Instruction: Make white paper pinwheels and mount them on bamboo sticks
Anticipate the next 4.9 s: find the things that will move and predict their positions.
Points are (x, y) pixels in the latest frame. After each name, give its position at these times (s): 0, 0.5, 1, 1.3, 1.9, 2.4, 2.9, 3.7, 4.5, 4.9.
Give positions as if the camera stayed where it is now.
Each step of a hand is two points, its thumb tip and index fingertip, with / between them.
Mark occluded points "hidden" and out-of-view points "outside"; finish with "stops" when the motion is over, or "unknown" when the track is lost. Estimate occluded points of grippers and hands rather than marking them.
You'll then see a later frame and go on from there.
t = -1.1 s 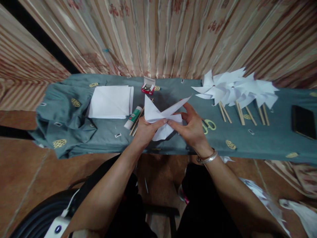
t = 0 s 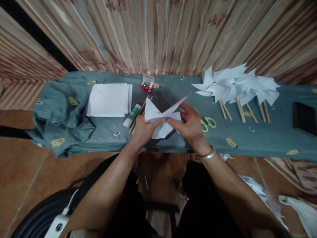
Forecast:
right hand: (166, 119)/(173, 104) (165, 119)/(171, 107) (165, 118)/(171, 109) (164, 118)/(170, 109) (164, 118)/(169, 110) (165, 117)/(169, 109) (165, 118)/(168, 111) stops

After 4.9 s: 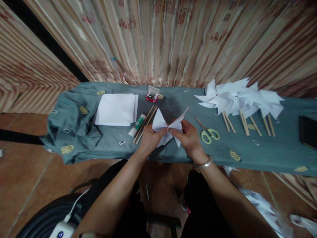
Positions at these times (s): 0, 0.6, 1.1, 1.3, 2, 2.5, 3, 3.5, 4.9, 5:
white paper pinwheel: (168, 128) (169, 129) (174, 136) (176, 140) (182, 144) (176, 163) (208, 158) (200, 155) (192, 152) (191, 152)
bamboo stick: hidden hidden (158, 139) (158, 139) (158, 139) (166, 131) (178, 137) (176, 144) (169, 151) (170, 151)
left hand: (168, 129)/(167, 128) (170, 131)/(169, 129) (175, 139)/(173, 138) (177, 142)/(174, 142) (177, 148)/(176, 137) (167, 133)/(169, 127) (186, 140)/(185, 135) (185, 152)/(183, 141) (175, 155)/(173, 156) (175, 155)/(174, 159)
right hand: (169, 129)/(173, 123) (170, 131)/(174, 125) (175, 139)/(179, 131) (176, 143)/(180, 134) (185, 146)/(189, 137) (184, 160)/(180, 157) (212, 156)/(213, 144) (206, 151)/(213, 131) (199, 151)/(203, 137) (199, 152)/(203, 137)

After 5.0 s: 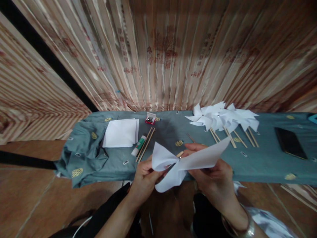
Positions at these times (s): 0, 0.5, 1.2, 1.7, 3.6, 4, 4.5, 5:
white paper pinwheel: (179, 162) (178, 158) (177, 159) (173, 158) (173, 153) (172, 152) (169, 155) (169, 157)
bamboo stick: (167, 165) (165, 165) (164, 167) (163, 168) (167, 179) stops
left hand: (170, 167)/(170, 171) (169, 166)/(171, 173) (170, 166)/(173, 162) (169, 167)/(170, 167) (170, 176)/(171, 174) stops
right hand: (184, 162)/(186, 151) (181, 157)/(182, 147) (176, 158)/(176, 157) (174, 159)/(175, 154) unknown

